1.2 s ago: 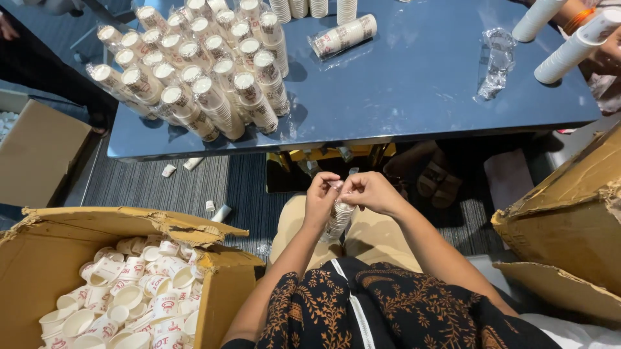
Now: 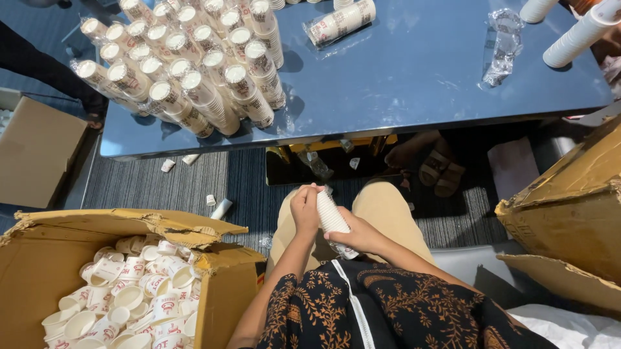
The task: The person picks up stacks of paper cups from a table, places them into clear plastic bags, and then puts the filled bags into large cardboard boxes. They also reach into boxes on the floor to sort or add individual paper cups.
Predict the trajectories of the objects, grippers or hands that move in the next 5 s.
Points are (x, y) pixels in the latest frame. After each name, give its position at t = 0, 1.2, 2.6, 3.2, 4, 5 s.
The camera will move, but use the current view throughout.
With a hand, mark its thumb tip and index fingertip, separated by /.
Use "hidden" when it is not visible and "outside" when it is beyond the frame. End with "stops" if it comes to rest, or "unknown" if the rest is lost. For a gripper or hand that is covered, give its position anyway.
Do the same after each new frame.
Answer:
plastic-wrapped stack of paper cups: (333, 220) (343, 170) (254, 93) (240, 81) stops
bunch of bagged cup stacks: (184, 66) (184, 66) (189, 56) (183, 52) (186, 51) (175, 110)
left hand: (313, 188)/(321, 194) (310, 156)/(311, 158) (255, 107)/(182, 119) (251, 103)/(185, 112) (255, 116)/(213, 121) outside
right hand: (327, 237)/(329, 214) (354, 193)/(365, 167) (269, 107)/(288, 38) (260, 99)/(277, 38) (258, 97)/(276, 41) outside/(46, 325)

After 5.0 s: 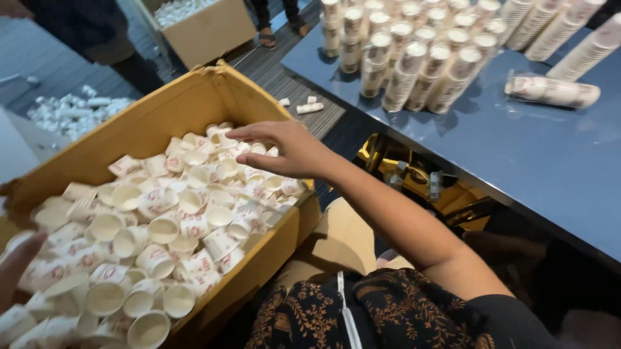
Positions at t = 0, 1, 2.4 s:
large cardboard box of loose cups: (160, 213) (150, 204) (166, 219)
left hand: (60, 218)/(24, 210) outside (85, 265)/(22, 275)
right hand: (240, 166)/(227, 133) (178, 244)/(164, 213) (229, 213)/(232, 153)

